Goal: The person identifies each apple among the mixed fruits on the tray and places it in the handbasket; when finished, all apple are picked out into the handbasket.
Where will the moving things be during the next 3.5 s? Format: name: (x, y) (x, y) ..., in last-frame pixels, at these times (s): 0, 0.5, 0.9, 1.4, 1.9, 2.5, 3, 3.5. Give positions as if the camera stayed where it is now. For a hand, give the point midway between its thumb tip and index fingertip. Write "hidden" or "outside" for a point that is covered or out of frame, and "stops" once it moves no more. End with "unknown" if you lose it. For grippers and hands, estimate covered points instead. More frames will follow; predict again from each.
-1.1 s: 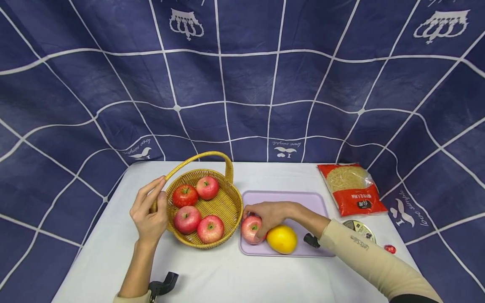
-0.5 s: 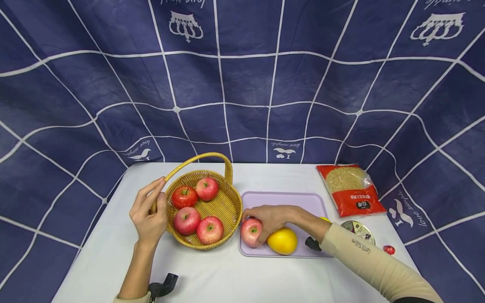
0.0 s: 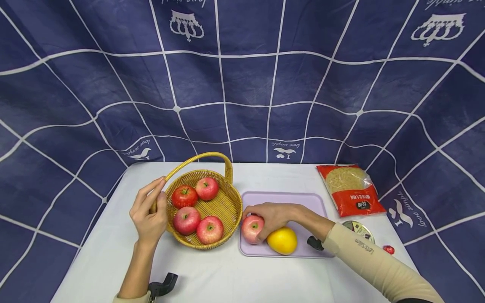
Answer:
pink-red apple: (253, 229) (254, 224) (255, 221) (256, 219) (251, 214) (234, 206) (226, 209) hidden
right hand: (248, 235) (247, 230) (247, 226) (249, 225) (245, 216) (228, 210) (218, 213) unknown

